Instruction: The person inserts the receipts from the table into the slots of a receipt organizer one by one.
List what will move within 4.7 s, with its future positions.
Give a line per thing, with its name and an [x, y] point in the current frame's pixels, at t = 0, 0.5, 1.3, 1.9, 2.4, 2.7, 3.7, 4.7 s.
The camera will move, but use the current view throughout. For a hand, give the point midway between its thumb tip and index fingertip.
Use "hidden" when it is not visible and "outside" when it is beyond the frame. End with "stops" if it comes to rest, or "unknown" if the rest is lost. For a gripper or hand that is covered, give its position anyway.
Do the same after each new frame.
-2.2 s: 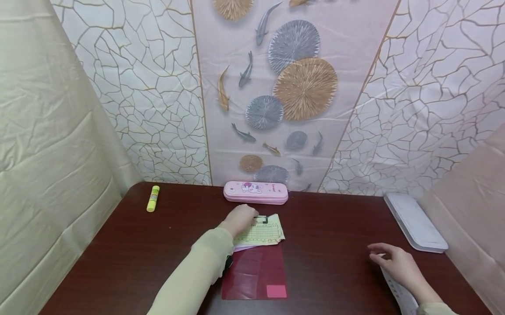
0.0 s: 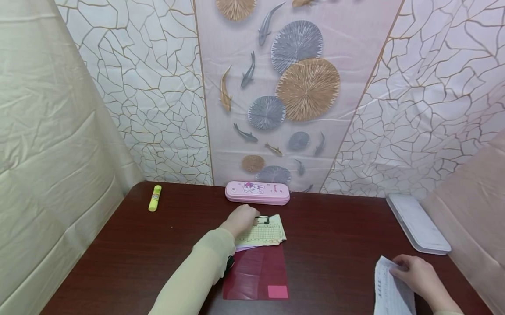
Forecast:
white paper receipt: [394, 290] [378, 283] [353, 270] [339, 261] [322, 254] [310, 251] [276, 245] [261, 237]

